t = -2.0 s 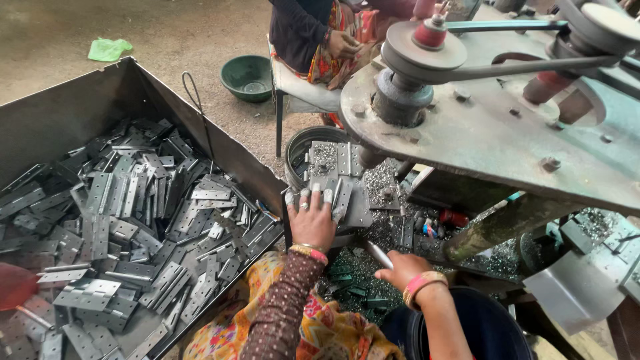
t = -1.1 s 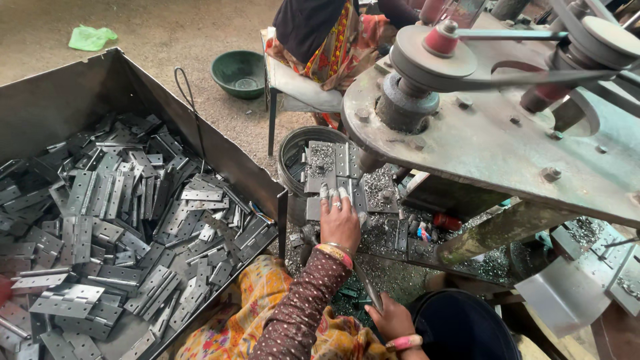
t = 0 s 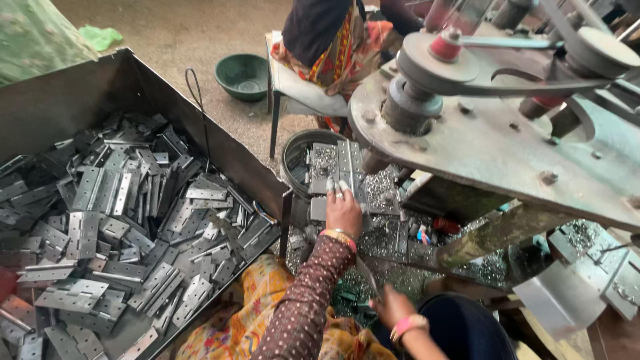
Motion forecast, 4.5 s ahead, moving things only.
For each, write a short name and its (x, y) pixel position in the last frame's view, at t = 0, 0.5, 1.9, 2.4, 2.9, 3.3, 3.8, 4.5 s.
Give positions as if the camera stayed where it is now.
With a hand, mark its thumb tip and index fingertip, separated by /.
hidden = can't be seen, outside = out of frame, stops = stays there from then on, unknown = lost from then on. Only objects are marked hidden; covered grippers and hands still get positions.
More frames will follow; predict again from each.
steel hinge: (352, 190) (352, 182) (352, 178) (353, 176) (352, 176) (350, 175) (352, 174) (350, 169)
metal drill press lever: (370, 280) (376, 277) (366, 283) (368, 282) (367, 280) (378, 269) (382, 271) (370, 281)
left hand: (360, 204)/(347, 192) (358, 202)/(352, 199) (353, 200)/(347, 189) (353, 199)/(347, 186) (352, 198)/(347, 185) (352, 201)/(346, 195) (350, 196)/(349, 192) (349, 189)/(348, 189)
right hand: (371, 301)/(384, 294) (373, 302)/(387, 291) (360, 298)/(375, 280) (362, 299)/(377, 283) (361, 295)/(374, 285) (376, 281)/(390, 274) (377, 280)/(387, 268) (370, 304)/(385, 297)

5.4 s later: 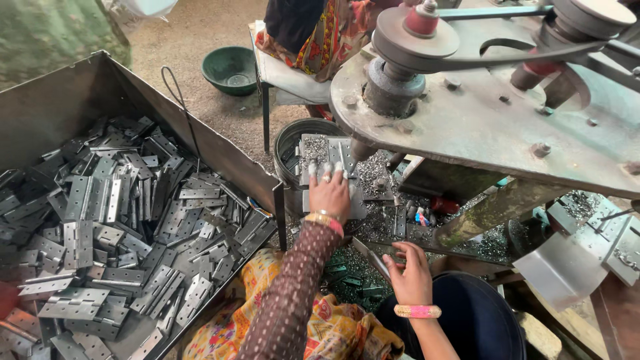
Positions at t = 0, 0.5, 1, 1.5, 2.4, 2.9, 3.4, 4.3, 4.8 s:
steel hinge: (341, 158) (347, 192) (347, 191) (347, 201) (345, 187) (345, 180) (345, 176) (343, 157) (358, 156)
metal drill press lever: (377, 263) (379, 262) (382, 265) (384, 270) (374, 260) (372, 264) (373, 272) (364, 272) (371, 246)
left hand: (352, 188)/(344, 181) (353, 219)/(346, 212) (366, 210)/(364, 208) (358, 223)/(345, 206) (351, 203)/(342, 194) (354, 195)/(343, 190) (345, 193)/(343, 188) (342, 188)/(341, 184) (201, 271)/(190, 261)
right hand: (386, 258)/(396, 246) (388, 257)/(396, 246) (395, 256)/(403, 246) (394, 257)/(400, 248) (373, 273)/(384, 263) (372, 286)/(386, 278) (373, 287)/(386, 277) (363, 291)/(378, 277) (384, 236)/(390, 230)

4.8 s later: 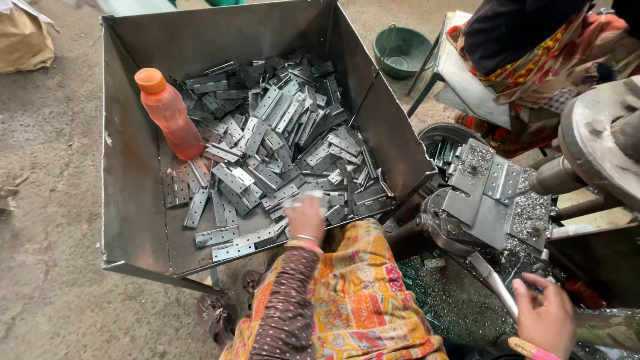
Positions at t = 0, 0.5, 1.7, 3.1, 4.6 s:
steel hinge: (282, 197) hidden (517, 228) (508, 212) (514, 178)
metal drill press lever: (494, 281) (507, 289) (521, 305) (456, 306) (453, 304)
left hand: (320, 208)/(316, 195) (284, 210)/(284, 215) (471, 247)/(473, 229) (491, 231)/(490, 220) (491, 204)/(490, 203)
right hand: (519, 281)/(527, 279) (524, 289)/(531, 289) (516, 309)/(529, 301) (448, 315)/(467, 311) (445, 317)/(460, 318)

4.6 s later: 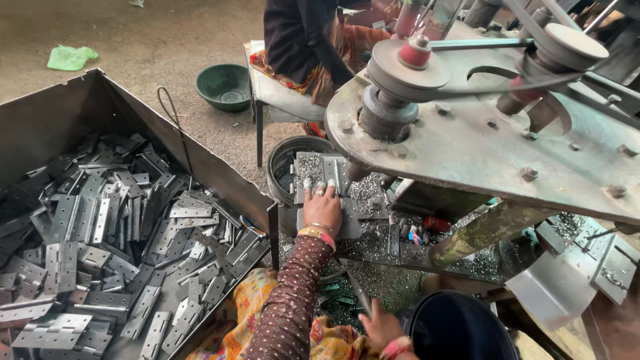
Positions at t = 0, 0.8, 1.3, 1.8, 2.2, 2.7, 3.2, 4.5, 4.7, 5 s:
steel hinge: (336, 175) (368, 246) (341, 213) (342, 204) (342, 201) (339, 189) (336, 186) (334, 176) stops
steel hinge: (52, 331) (52, 331) (52, 331) (52, 331) (52, 331) (52, 331) (52, 331) (71, 308) (84, 305) (178, 250)
metal drill press lever: (360, 295) (377, 280) (377, 280) (376, 282) (360, 292) (359, 288) (358, 296) (373, 273) (375, 268) (366, 264)
left hand: (334, 202)/(334, 201) (363, 248)/(358, 240) (343, 220)/(324, 201) (347, 232)/(342, 227) (342, 227)/(338, 212) (340, 213)/(338, 208) (339, 217)/(336, 212) (133, 290)/(123, 287) (129, 294)/(126, 292) (206, 265)/(200, 257)
right hand: (360, 310)/(372, 303) (391, 267)/(402, 252) (390, 272)/(399, 258) (384, 278)/(392, 264) (358, 314)/(369, 303) (359, 308)/(370, 299) (358, 314)/(370, 302) unknown

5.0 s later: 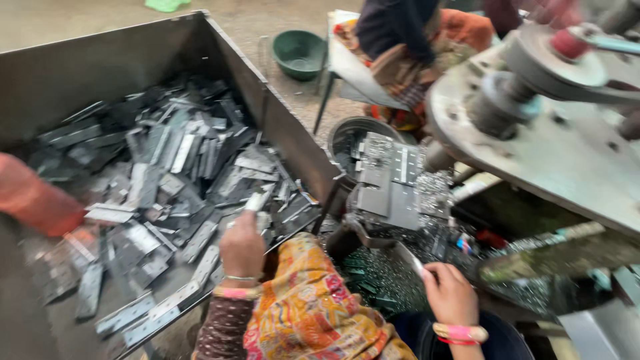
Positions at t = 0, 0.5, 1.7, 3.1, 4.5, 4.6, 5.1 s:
steel hinge: (256, 203) (408, 212) (402, 190) (409, 201) (406, 193) stops
metal drill press lever: (413, 261) (411, 267) (386, 288) (406, 275) (392, 281) (391, 276) (387, 279)
left hand: (258, 224)/(254, 215) (399, 237)/(394, 223) (395, 209)/(387, 199) (394, 228)/(392, 221) (393, 215)/(392, 203) (395, 213)/(391, 200) (392, 210)/(389, 200)
right hand: (425, 272)/(428, 270) (411, 273)/(417, 267) (386, 304)/(398, 301) (416, 278)/(430, 268) (391, 296)/(403, 291) (388, 297)/(400, 292) (385, 297)/(396, 294)

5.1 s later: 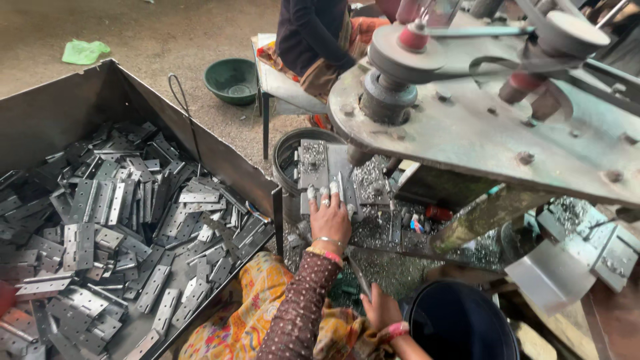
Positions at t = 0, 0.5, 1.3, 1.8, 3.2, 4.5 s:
steel hinge: (341, 190) (341, 184) (334, 170) (338, 165) (338, 165) (337, 149)
steel hinge: hidden hidden hidden hidden (339, 206) (343, 183)
metal drill press lever: (360, 277) (360, 281) (365, 277) (387, 272) (370, 263) (362, 276)
left hand: (342, 209)/(338, 201) (343, 204)/(340, 195) (336, 202)/(335, 197) (310, 218)/(304, 205) (345, 230)/(340, 207) (344, 203)/(339, 197)
right hand: (361, 295)/(371, 289) (363, 299)/(374, 290) (365, 300)/(377, 293) (385, 282)/(395, 271) (380, 262)/(387, 252) (363, 297)/(374, 293)

